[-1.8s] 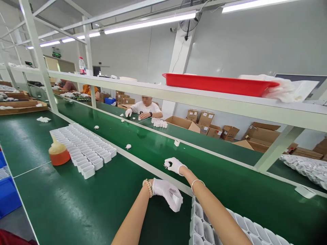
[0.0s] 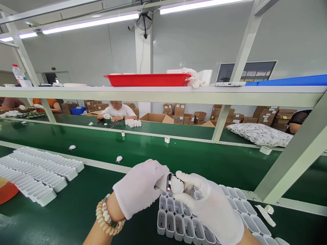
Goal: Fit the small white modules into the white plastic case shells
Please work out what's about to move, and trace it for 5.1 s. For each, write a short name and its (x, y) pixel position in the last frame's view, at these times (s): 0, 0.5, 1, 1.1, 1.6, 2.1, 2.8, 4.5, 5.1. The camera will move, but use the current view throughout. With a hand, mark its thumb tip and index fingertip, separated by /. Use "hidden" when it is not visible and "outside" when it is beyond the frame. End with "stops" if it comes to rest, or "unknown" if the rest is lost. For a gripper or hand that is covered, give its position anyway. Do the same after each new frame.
white plastic case shell: (163, 182) (163, 184) (163, 184) (163, 184) (165, 185) (165, 182) (175, 179) hidden hidden
small white module: (176, 184) (176, 186) (175, 186) (175, 186) (177, 187) (176, 181) (189, 177) hidden hidden
white plastic case shell: hidden hidden hidden hidden hidden hidden hidden (154, 167) (171, 179)
small white module: (119, 159) (119, 159) (119, 159) (119, 159) (119, 159) (119, 159) (119, 159) (119, 159) (190, 175)
left hand: (154, 185)/(162, 185) (154, 186)/(163, 186) (154, 187)/(163, 185) (154, 187)/(163, 185) (157, 189)/(165, 185) (163, 188)/(168, 177) (168, 184)/(176, 169) (159, 174)/(157, 172) (162, 181)/(173, 172)
right hand: (176, 193)/(171, 182) (178, 193)/(175, 195) (179, 194)/(182, 201) (178, 193)/(181, 199) (178, 192)/(179, 197) (173, 189)/(172, 190) (176, 185)/(178, 186) (176, 163)/(176, 160) (186, 182)/(185, 165)

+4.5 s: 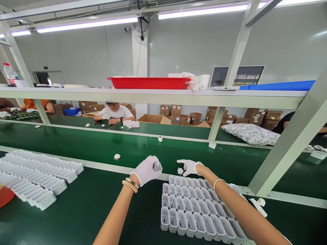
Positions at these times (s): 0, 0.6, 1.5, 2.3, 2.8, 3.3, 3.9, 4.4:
white plastic case shell: (156, 167) (186, 174) (206, 183) (181, 160) (190, 164) (199, 168) stops
small white module: (180, 171) (188, 171) (185, 188) hidden hidden hidden hidden hidden
white plastic case shell: (166, 188) (166, 188) (166, 188) (166, 188) (164, 186) (157, 185) (158, 162) (169, 178)
small white module: (117, 157) (117, 157) (117, 157) (117, 157) (117, 157) (155, 163) (183, 165) (198, 182)
left hand: (160, 173)/(158, 171) (165, 179)/(176, 170) (171, 187)/(189, 180) (160, 179)/(158, 178) (168, 177)/(167, 172) (160, 180)/(159, 174) (159, 170)/(161, 159) (166, 180)/(172, 178)
right hand: (175, 162)/(175, 160) (188, 179)/(186, 163) (184, 195)/(182, 192) (174, 158)/(177, 163) (171, 162)/(173, 159) (155, 164)/(156, 162) (165, 163)/(166, 157) (182, 188)/(176, 176)

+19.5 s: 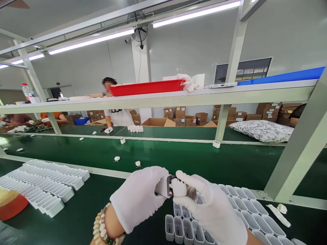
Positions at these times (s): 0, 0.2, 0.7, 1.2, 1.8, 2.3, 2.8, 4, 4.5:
white plastic case shell: (163, 186) (164, 185) (165, 186) (165, 185) (173, 180) hidden hidden (218, 171) (218, 171)
small white module: (178, 187) (178, 187) (178, 186) (176, 184) (179, 176) hidden hidden hidden hidden
white plastic case shell: (170, 228) (170, 228) (170, 228) (170, 228) (170, 228) (171, 229) hidden (172, 192) (175, 194)
small white module: (137, 163) (137, 163) (137, 163) (137, 163) (137, 163) (137, 163) (169, 168) (194, 194) (194, 196)
left hand: (159, 191)/(165, 190) (157, 188)/(164, 189) (159, 188)/(167, 188) (163, 194)/(170, 180) (177, 183)/(179, 168) outside/(171, 223) unknown
right hand: (181, 194)/(172, 180) (181, 194)/(172, 179) (183, 196)/(172, 184) (176, 196)/(174, 173) (177, 184)/(178, 188) (180, 164)/(182, 161) (170, 166)/(171, 163) (187, 202)/(182, 203) (189, 206)/(197, 213)

